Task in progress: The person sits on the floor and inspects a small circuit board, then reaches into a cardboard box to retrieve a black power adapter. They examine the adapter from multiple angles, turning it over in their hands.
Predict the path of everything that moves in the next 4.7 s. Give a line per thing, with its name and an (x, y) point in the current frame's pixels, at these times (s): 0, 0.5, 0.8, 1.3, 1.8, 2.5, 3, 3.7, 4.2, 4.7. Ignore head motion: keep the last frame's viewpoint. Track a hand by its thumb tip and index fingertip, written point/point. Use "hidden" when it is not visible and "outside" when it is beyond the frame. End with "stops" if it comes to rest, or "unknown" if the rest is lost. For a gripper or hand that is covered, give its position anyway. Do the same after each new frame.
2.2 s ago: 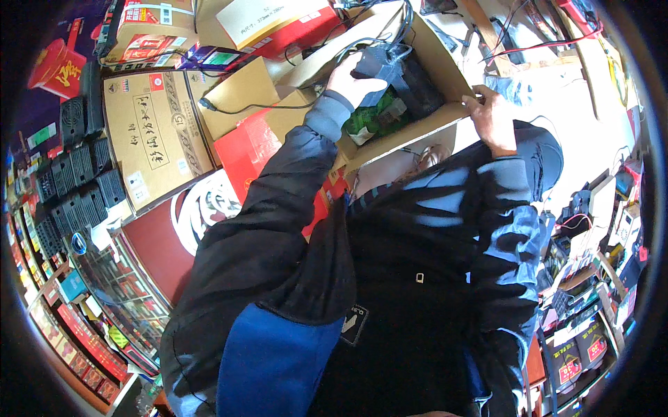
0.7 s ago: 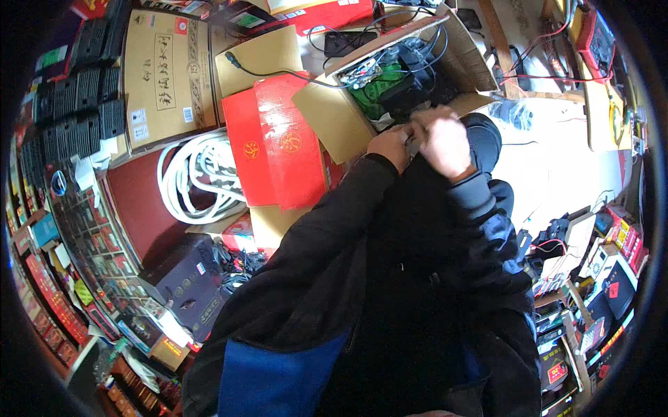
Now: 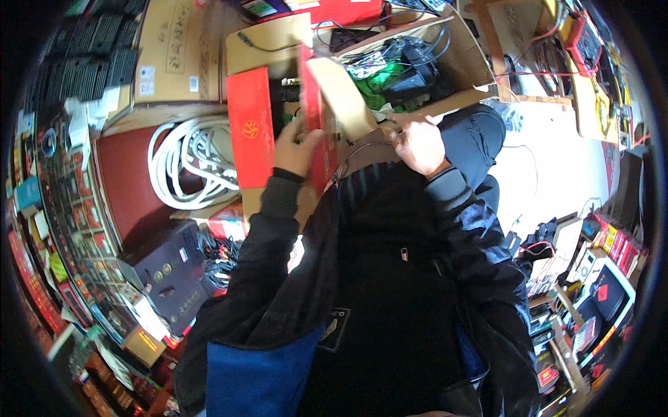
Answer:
black power adapter with cable: hidden (292, 154) (292, 154) (292, 154) (301, 150) (266, 132) (227, 140) (324, 177) (468, 121) (511, 145)
cardboard box with red flaps: (280, 125) (275, 139) (288, 133) (277, 149) (294, 137) (278, 134) (287, 139) (282, 127) stops
small circuit board with wires: hidden (315, 114) (315, 114) (315, 114) (315, 114) (315, 114) (273, 75) hidden hidden (339, 108)
left hand: (318, 133)/(306, 120) (371, 166)/(349, 132) (306, 157)/(286, 146) (230, 171)/(211, 156) (299, 150)/(293, 143) (255, 133)/(258, 138) (207, 159)/(230, 152) (285, 183)/(303, 177) (303, 179)/(325, 179) (315, 105)/(319, 106)
right hand: (391, 133)/(393, 122) (346, 124)/(358, 101) (352, 126)/(363, 117) (355, 133)/(361, 124) (353, 129)/(365, 118) (354, 126)/(370, 114) (345, 126)/(363, 113) (346, 165)/(329, 121) (448, 162)/(451, 130) (526, 175)/(483, 149)

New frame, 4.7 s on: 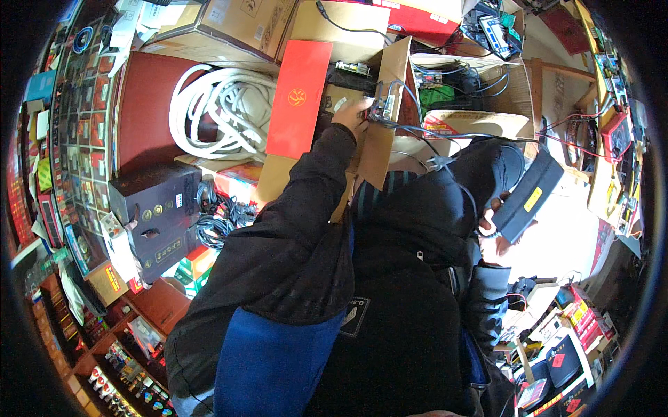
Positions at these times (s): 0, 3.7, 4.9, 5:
black power adapter with cable: (527, 196) hidden (570, 226) (556, 209)
small circuit board with wires: (381, 108) (325, 142) hidden hidden
left hand: (366, 98)/(367, 100) (467, 231)/(481, 197) (567, 225)/(566, 202) (562, 203)/(548, 207)

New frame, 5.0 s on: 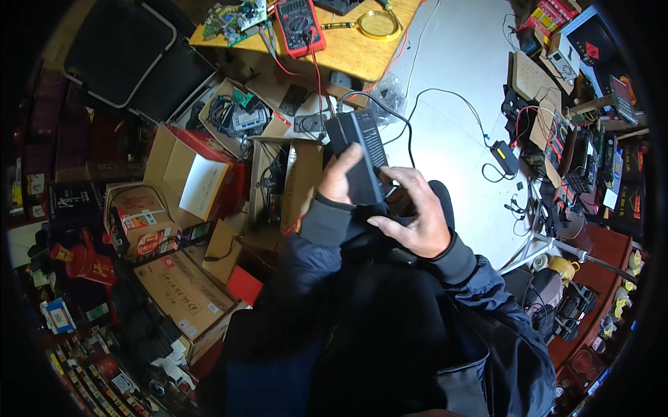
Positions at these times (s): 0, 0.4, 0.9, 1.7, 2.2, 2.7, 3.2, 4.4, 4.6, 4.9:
black power adapter with cable: (360, 156) (384, 170) (391, 174) (403, 195) (383, 188) (347, 171) (358, 156) (444, 182) stops
green and yellow screwdriver: (384, 4) (384, 4) (384, 4) (384, 4) (384, 4) outside (450, 25) (536, 213) (534, 213) (527, 213)
left hand: (357, 145)/(374, 143) (376, 163)/(392, 156) (390, 161)/(394, 154) (413, 188)/(411, 161) (379, 171)/(389, 162) (334, 161)/(357, 155) (338, 143)/(364, 142) (442, 160)/(455, 171) (445, 165)/(454, 174) (446, 168)/(453, 173)
right hand: (375, 224)/(387, 171) (407, 192)/(410, 199) (412, 198)/(413, 203) (432, 180)/(427, 196) (418, 163)/(420, 175) (385, 8)/(395, 5) (454, 41)/(448, 37) (528, 209)/(537, 199) (524, 210)/(534, 200) (521, 208)/(523, 202)

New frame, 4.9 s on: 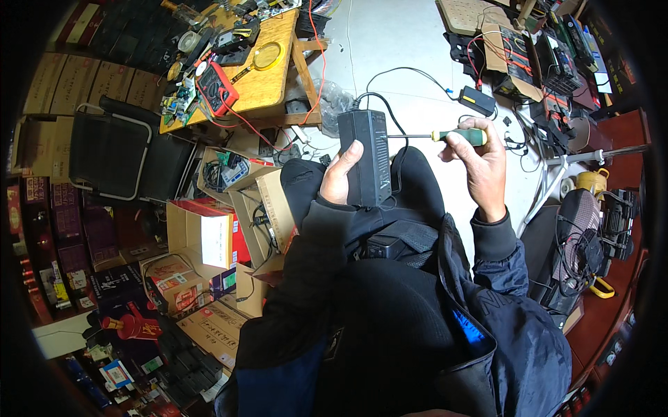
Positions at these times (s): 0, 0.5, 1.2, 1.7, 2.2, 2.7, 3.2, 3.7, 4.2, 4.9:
black power adapter with cable: (365, 157) (349, 161) (338, 164) (331, 163) (320, 162) (321, 162) (319, 164) (321, 166) stops
green and yellow screwdriver: (453, 137) (425, 138) (397, 127) (383, 126) (381, 143) (380, 148) (385, 153) (374, 154) (377, 154) (377, 158)
left hand: (355, 140)/(376, 141) (337, 147)/(357, 144) (325, 151)/(342, 145) (316, 150)/(338, 147) (302, 151)/(324, 142) (303, 151)/(325, 141) (305, 155)/(320, 145) (305, 154)/(321, 145) (304, 156)/(320, 146) (310, 158)/(325, 153)
right hand: (457, 136)/(459, 129) (435, 141)/(434, 128) (413, 132)/(411, 114) (402, 134)/(399, 121) (402, 148)/(405, 130) (400, 149)/(402, 134) (401, 149)/(407, 153) (397, 159)/(397, 152) (397, 155)/(393, 140) (398, 146)/(396, 144)

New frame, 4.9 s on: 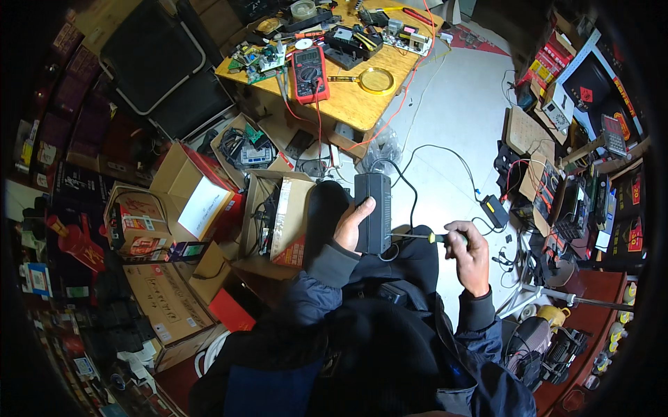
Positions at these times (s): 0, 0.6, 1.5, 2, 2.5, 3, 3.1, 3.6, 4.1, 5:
black power adapter with cable: (373, 214) (358, 210) (339, 213) (353, 205) (365, 212) (366, 211) (364, 210) (372, 217) (383, 224) (332, 217)
green and yellow screwdriver: (441, 239) (428, 222) (351, 75) stops
left hand: (368, 198)/(379, 199) (347, 197)/(367, 198) (326, 199)/(349, 202) (343, 191)/(360, 190) (360, 198)/(371, 195) (361, 198)/(373, 196) (360, 198)/(370, 195) (372, 206)/(379, 197) (390, 220)/(394, 201) (321, 207)/(335, 202)
right hand: (451, 233)/(448, 229) (434, 227)/(437, 215) (357, 82)/(355, 63) (372, 218)/(380, 228) (387, 230)/(389, 235) (392, 227)/(391, 229) (388, 231)/(388, 235) (415, 210)/(404, 215) (407, 213)/(405, 224) (352, 94)/(348, 98)

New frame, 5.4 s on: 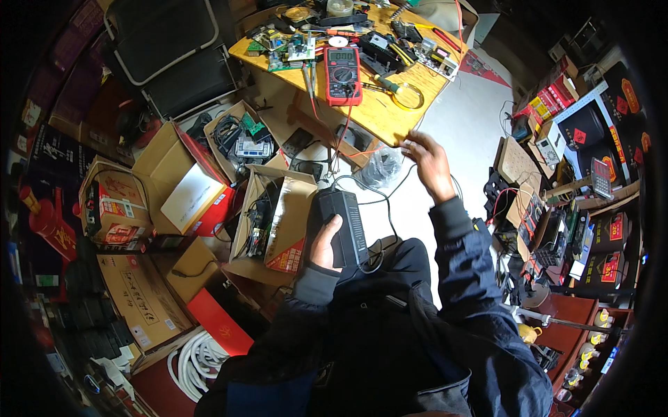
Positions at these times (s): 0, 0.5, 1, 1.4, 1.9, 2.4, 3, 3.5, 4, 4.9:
black power adapter with cable: (343, 227) (386, 235) (403, 238) (405, 240) (403, 242) (406, 242) (403, 243) (402, 244) (401, 247) (399, 254)
left hand: (333, 218)/(348, 216) (385, 235)/(386, 209) (402, 242)/(404, 213) (406, 243)/(405, 212) (407, 248)/(399, 214) (408, 251)/(398, 214) (402, 252)/(393, 216) (408, 256)/(395, 219) (403, 259)/(390, 213) (398, 262)/(393, 216)
right hand: (414, 142)/(407, 132) (391, 252)/(398, 217) (410, 256)/(414, 220) (414, 255)/(417, 220) (411, 256)/(412, 227) (412, 252)/(418, 222) (413, 251)/(422, 212) (414, 249)/(420, 216) (410, 256)/(417, 220) (409, 257)/(414, 221)

